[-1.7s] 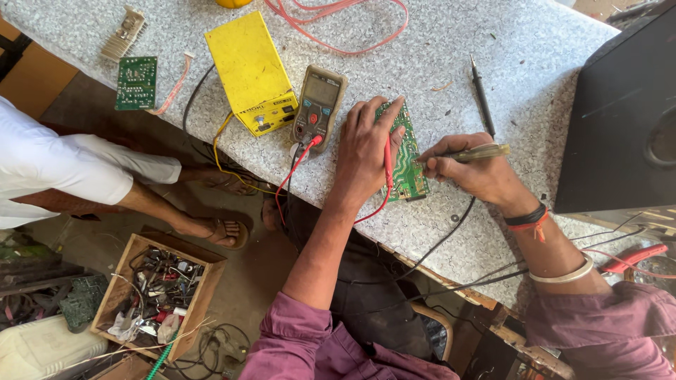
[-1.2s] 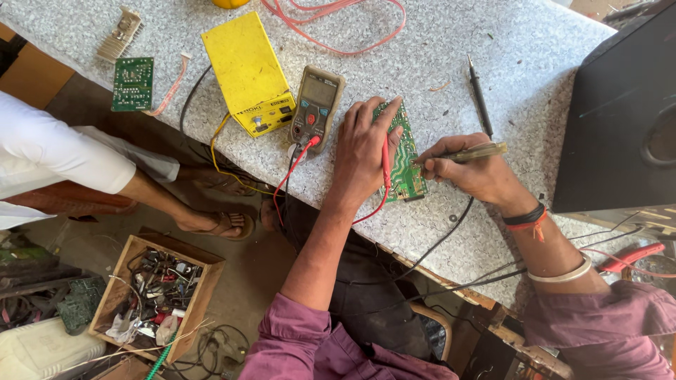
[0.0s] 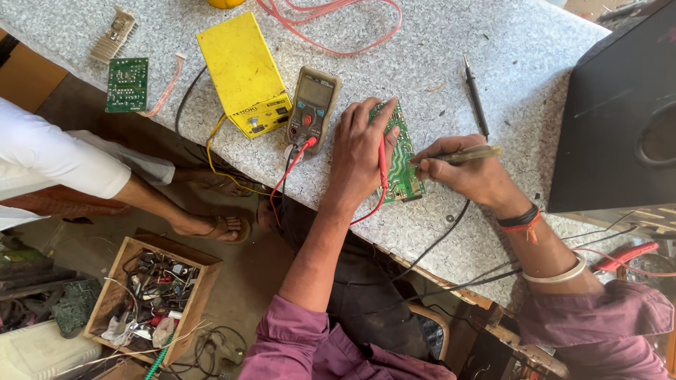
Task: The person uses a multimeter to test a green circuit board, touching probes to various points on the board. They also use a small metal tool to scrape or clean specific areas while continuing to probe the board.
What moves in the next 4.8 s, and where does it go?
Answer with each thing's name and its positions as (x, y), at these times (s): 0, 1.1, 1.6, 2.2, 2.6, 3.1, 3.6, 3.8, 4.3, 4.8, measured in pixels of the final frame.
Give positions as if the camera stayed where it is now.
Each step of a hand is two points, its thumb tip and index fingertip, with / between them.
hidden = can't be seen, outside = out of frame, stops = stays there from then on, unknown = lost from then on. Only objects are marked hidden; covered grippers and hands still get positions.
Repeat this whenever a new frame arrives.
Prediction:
translucent-handled screwdriver: (459, 156) (460, 154) (464, 151) (461, 153) (460, 152) (460, 153) (460, 153) (464, 151) (448, 183) (457, 178)
right hand: (424, 164)/(416, 162) (427, 160)/(420, 156) (431, 156)/(423, 151) (429, 160)/(422, 157) (428, 164)/(420, 162) (428, 161)/(422, 158) (428, 161)/(421, 158) (430, 154)/(421, 150) (433, 189)/(420, 176) (433, 180)/(420, 175)

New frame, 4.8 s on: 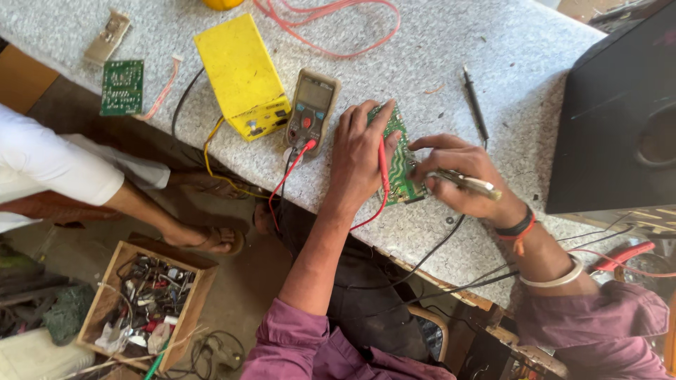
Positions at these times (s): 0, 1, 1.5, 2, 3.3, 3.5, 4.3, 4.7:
long green circuit board: (397, 154) (376, 158) (388, 157) (395, 152) (399, 150) (400, 151) (392, 144) (391, 145)
translucent-handled screwdriver: (456, 179) (420, 167) (434, 166) (439, 167) (468, 148) (468, 147) (481, 143) (468, 148)
red multimeter probe: (382, 161) (351, 157) (365, 159) (376, 159) (385, 173) (385, 173) (382, 167) (380, 167)
left hand: (401, 134)/(390, 100) (377, 129)/(366, 102) (387, 130)/(379, 101) (400, 130)/(385, 99) (406, 142)/(402, 112) (405, 142)/(401, 114) (399, 134)/(387, 106) (399, 134)/(386, 106)
right hand: (432, 181)/(419, 177) (392, 169)/(401, 160) (404, 171)/(413, 160) (410, 169)/(415, 151) (437, 151)/(428, 152) (435, 150)/(428, 148) (449, 145)/(438, 152) (436, 146)/(424, 147)

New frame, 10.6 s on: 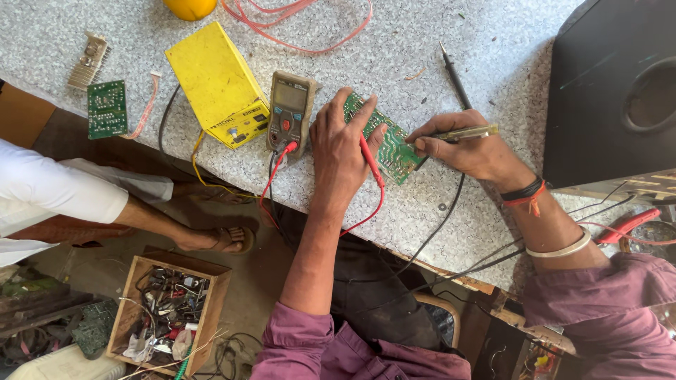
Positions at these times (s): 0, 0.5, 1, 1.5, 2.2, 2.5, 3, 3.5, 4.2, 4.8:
translucent-handled screwdriver: (455, 135) (456, 136) (456, 134) (454, 133) (454, 133) (451, 133) (443, 157) (458, 171) (462, 139) (455, 143)
left hand: (388, 127)/(373, 99) (389, 130)/(379, 99) (389, 131)/(379, 98) (388, 131)/(379, 100) (388, 130)/(378, 98) (389, 129)/(379, 97) (385, 127)/(378, 97) (386, 128)/(379, 96) (402, 150)/(377, 103) (391, 136)/(387, 105)
right hand: (419, 144)/(411, 140) (418, 149)/(410, 143) (421, 149)/(411, 142) (419, 150)/(411, 141) (417, 147)/(410, 139) (415, 148)/(409, 139) (423, 162)/(409, 145) (432, 172)/(413, 160) (433, 134)/(417, 136) (414, 150)/(413, 147)

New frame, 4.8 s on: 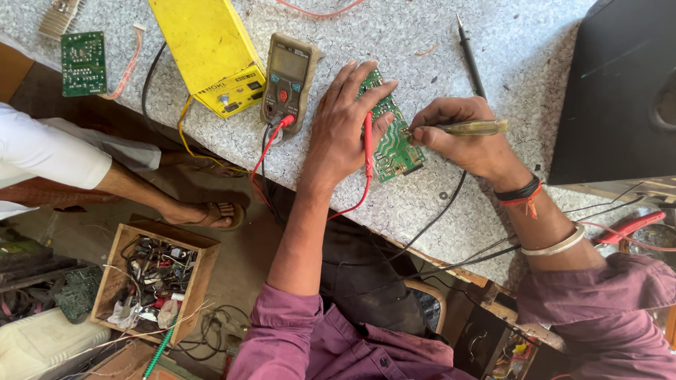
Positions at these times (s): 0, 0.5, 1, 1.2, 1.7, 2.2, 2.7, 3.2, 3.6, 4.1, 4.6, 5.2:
long green circuit board: (387, 126) (385, 125) (369, 132) (363, 131) (357, 129) (358, 131) (359, 130) (362, 129) (366, 131) (365, 128) (381, 104) (385, 100)
translucent-handled screwdriver: (461, 129) (458, 124) (435, 128) (421, 126) (414, 127) (417, 125) (415, 128) (414, 126) (410, 135) (417, 134) (437, 122) (452, 119)
red multimeter probe: (369, 142) (368, 142) (347, 146) (339, 145) (332, 145) (336, 144) (335, 143) (335, 139) (323, 143) (319, 143) (320, 138) (338, 129)
left hand: (394, 116)/(392, 83) (395, 116)/(393, 82) (374, 119)/(376, 87) (368, 118)/(372, 85) (363, 121)/(363, 86) (367, 122)/(366, 85) (366, 122)/(365, 86) (368, 109)/(360, 72) (362, 110)/(353, 63) (344, 107)/(339, 74) (368, 107)/(347, 104) (378, 100)/(358, 101)
right hand: (417, 134)/(416, 130) (414, 135)/(412, 132) (397, 142)/(390, 140) (387, 139)/(380, 134) (382, 143)/(373, 140) (383, 141)/(377, 137) (383, 144)/(376, 140) (389, 129)/(376, 114) (376, 142)/(394, 130) (382, 139)/(401, 128) (403, 117)/(415, 114) (424, 114)/(422, 107)

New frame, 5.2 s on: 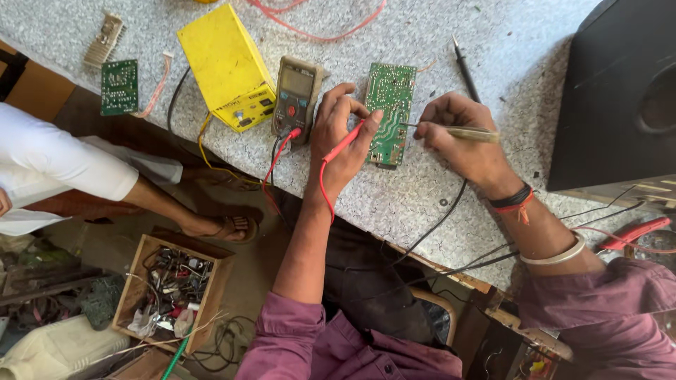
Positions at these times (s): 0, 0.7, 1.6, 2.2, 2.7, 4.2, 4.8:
translucent-handled screwdriver: (454, 131) (452, 142) (451, 147) (452, 147) (452, 145) stops
red multimeter probe: (344, 141) (365, 150) (369, 155) stops
left hand: (382, 114)/(363, 115) (383, 117)/(372, 89) (379, 119)/(376, 88) stops
right hand: (427, 126)/(425, 120) (415, 148)/(420, 143) (415, 160)/(411, 155) (418, 158)/(412, 153) (418, 154)/(413, 150) stops

